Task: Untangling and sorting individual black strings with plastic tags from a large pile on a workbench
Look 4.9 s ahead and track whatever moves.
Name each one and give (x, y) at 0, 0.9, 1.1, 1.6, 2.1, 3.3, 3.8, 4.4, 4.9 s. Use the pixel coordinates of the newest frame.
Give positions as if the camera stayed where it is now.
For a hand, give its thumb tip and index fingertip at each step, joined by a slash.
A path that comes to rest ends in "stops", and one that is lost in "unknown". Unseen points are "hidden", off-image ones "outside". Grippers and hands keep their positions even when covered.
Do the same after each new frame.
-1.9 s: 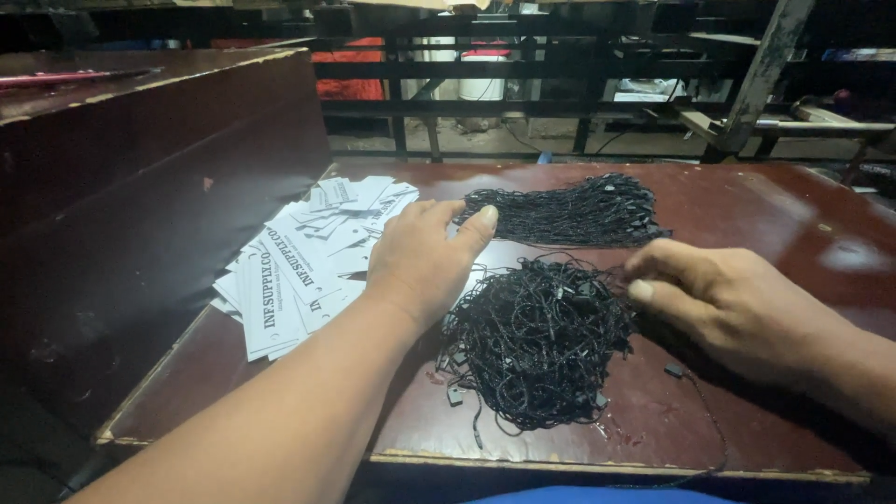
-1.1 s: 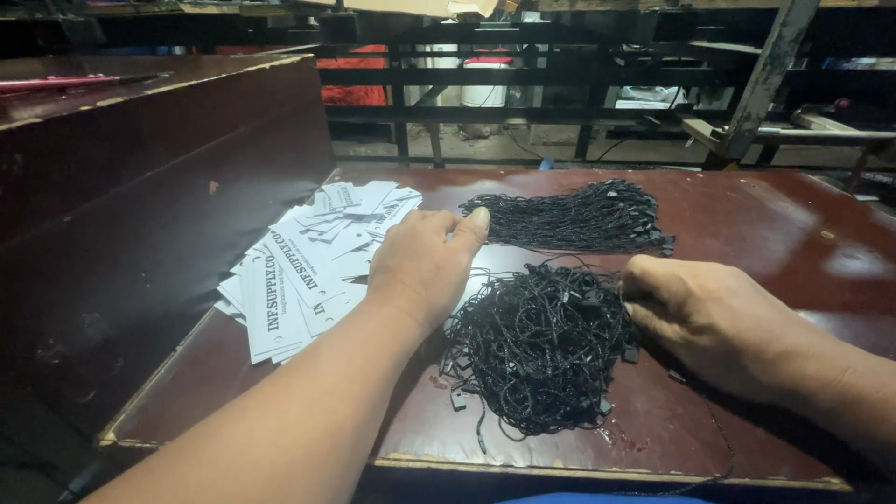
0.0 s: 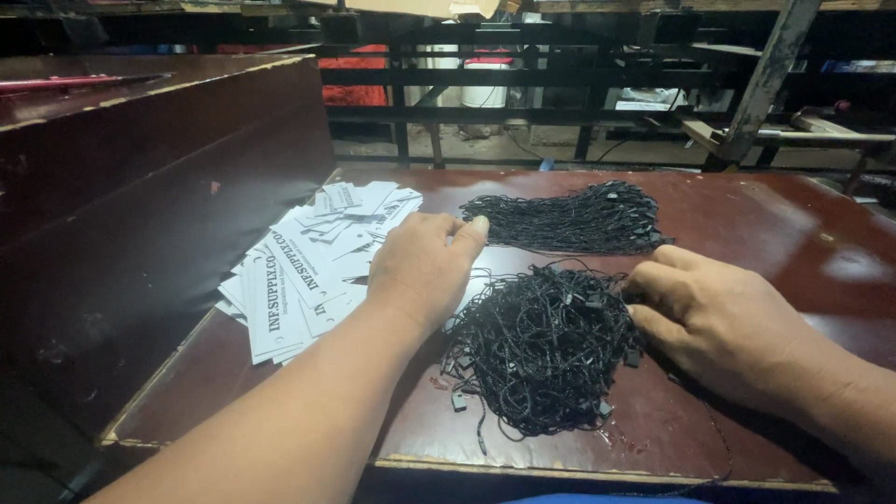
left hand: (479, 217)/(471, 246) (479, 220)/(470, 241) (479, 221)/(471, 244) (478, 220)/(471, 245) (658, 287)/(646, 232) (616, 206)/(596, 158) (589, 276)/(573, 282) (576, 269)/(559, 285) (560, 265)/(556, 277)
right hand: (627, 312)/(633, 306) (637, 291)/(637, 302) (629, 276)/(654, 309) (650, 300)/(631, 297) (646, 293)/(644, 283) (703, 262)/(696, 244) (635, 310)/(653, 324) (681, 281)/(673, 271) (688, 299)/(672, 273)

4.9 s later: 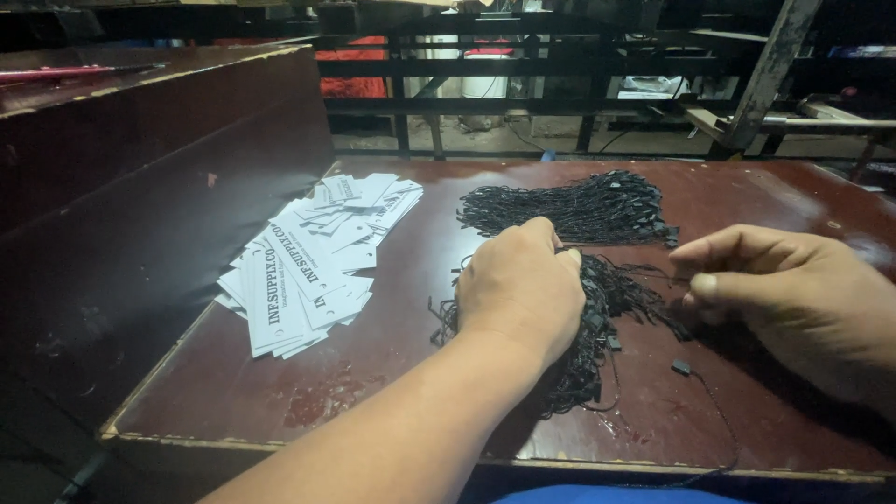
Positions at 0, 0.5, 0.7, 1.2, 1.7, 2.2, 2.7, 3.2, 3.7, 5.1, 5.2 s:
black string with plastic tag: (637, 269) (647, 269) (654, 251) (673, 203) (648, 245) (625, 240) (592, 233) (582, 248) stops
left hand: (561, 255)/(557, 267) (625, 194)/(565, 145) (717, 278)/(691, 190) (566, 175)/(567, 194) (523, 262)/(534, 251) (679, 251)/(680, 204) (477, 214)/(482, 224) (480, 228)/(479, 240) (464, 235)/(474, 239) (553, 236)/(512, 274) (553, 236)/(511, 272)
right hand: (691, 289)/(676, 263) (693, 272)/(682, 256) (689, 247)/(686, 234) (755, 215)/(756, 218) (770, 215)/(769, 217) (683, 208)/(688, 196) (698, 239)/(701, 252) (677, 245)/(687, 258) (680, 247)/(686, 262) (624, 300)/(644, 307) (633, 291)/(644, 291)

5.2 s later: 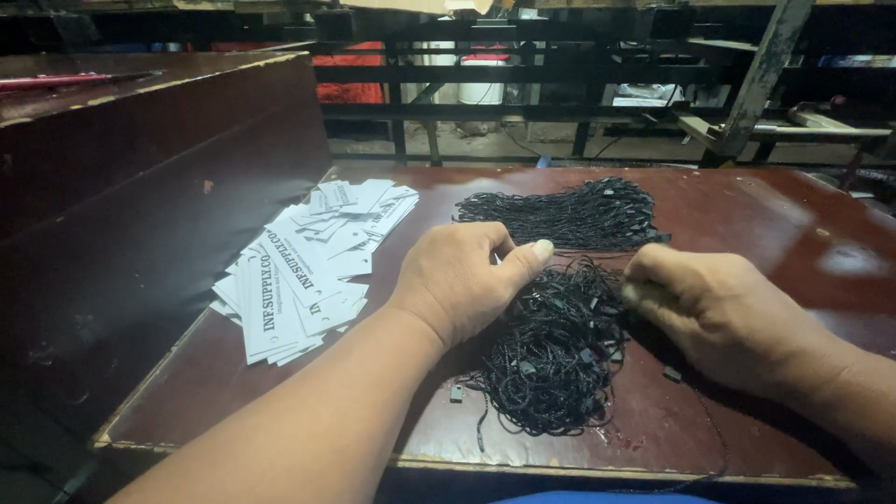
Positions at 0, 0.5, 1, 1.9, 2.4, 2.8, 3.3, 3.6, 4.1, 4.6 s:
black string with plastic tag: hidden hidden (620, 280) (657, 210) (674, 226) (667, 187) (605, 217) (574, 249) (574, 254) (579, 255)
left hand: (548, 244)/(506, 279) (547, 240)/(509, 278) (547, 213)/(520, 258) (563, 218)/(558, 238) (703, 236)/(641, 141) (681, 170)/(610, 118) (518, 197)/(506, 197) (479, 228)/(469, 238) (481, 250)/(482, 255) (503, 247)/(511, 252)
right hand: (626, 297)/(637, 298) (609, 336)/(604, 313) (646, 279)/(621, 270) (743, 191)/(737, 211) (687, 195)/(676, 190) (688, 175)/(691, 160) (687, 226)/(690, 227) (668, 246)/(668, 254) (661, 262)/(659, 269) (664, 275)/(645, 266)

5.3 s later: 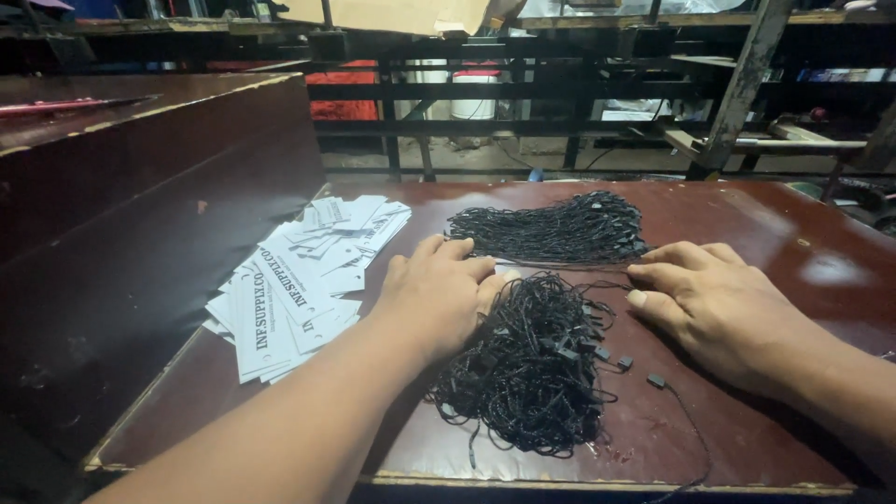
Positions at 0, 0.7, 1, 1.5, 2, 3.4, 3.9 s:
left hand: (503, 271)/(494, 267) (498, 250)/(475, 231) (528, 251)/(491, 295) (525, 267)/(493, 291) stops
right hand: (633, 293)/(629, 273) (625, 284)/(628, 247) (601, 343)/(608, 337) (602, 333)/(629, 337) (632, 304)/(625, 305) (651, 285)/(638, 280) (657, 286)/(651, 274)

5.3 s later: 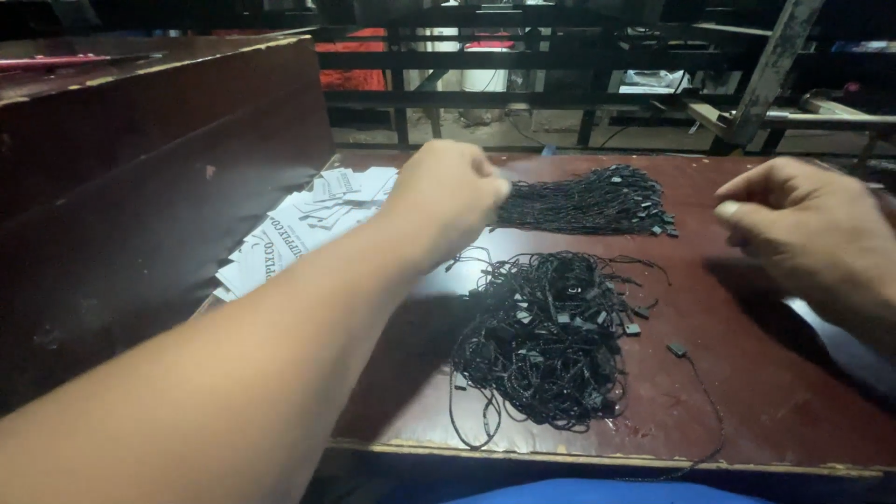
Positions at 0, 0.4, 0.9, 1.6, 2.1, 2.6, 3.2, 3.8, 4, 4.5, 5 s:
black string with plastic tag: (613, 197) (582, 248) (582, 244) (582, 234) (583, 233) hidden hidden hidden hidden hidden hidden
black string with plastic tag: hidden hidden hidden hidden hidden hidden (645, 257) (697, 177) (706, 202) (635, 186) (581, 236)
left hand: (497, 186)/(501, 197) (486, 226)/(482, 235) (492, 240)/(488, 241) (512, 245)/(488, 242) (514, 245)/(488, 239) (506, 215)/(481, 205) (676, 196)/(634, 168) (599, 191)/(603, 194) (614, 199)/(586, 135) (521, 135)/(548, 162) (465, 223)/(475, 217)
right hand: (720, 210)/(715, 206) (674, 246)/(669, 248) (691, 253)/(667, 249) (681, 252)/(670, 239) (688, 245)/(671, 218) (643, 320)/(672, 322) (682, 255)/(675, 251) (800, 164)/(799, 165) (762, 165)/(753, 163) (738, 194)/(739, 203) (690, 229)/(684, 239)

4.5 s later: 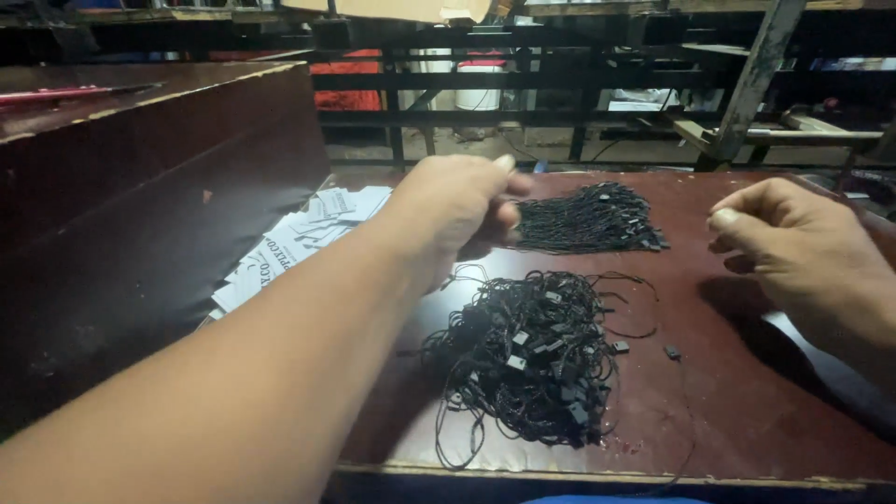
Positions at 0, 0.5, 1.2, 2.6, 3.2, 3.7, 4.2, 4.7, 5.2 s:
tangled pile of black strings: (529, 356) (529, 356) (529, 356) (529, 356) (544, 376) (561, 382) stops
black string with plastic tag: (616, 209) (568, 256) (570, 252) hidden hidden hidden hidden hidden hidden
black string with plastic tag: hidden hidden hidden hidden (639, 255) (674, 229) (693, 201) (573, 265) (576, 263)
left hand: (506, 163)/(532, 188) (455, 244)/(465, 238) (500, 255)/(478, 257) (472, 214)/(461, 232) (647, 270)/(646, 279) (564, 306)/(569, 306) (682, 222)/(690, 241) (458, 255)/(467, 248) (501, 261)/(480, 260)
right hand: (715, 215)/(716, 224) (672, 248)/(667, 258) (666, 289)/(647, 284) (602, 339)/(632, 340) (649, 233)/(644, 225) (775, 185)/(768, 174) (724, 197)/(711, 189) (679, 253)/(672, 250) (675, 271)/(663, 260)

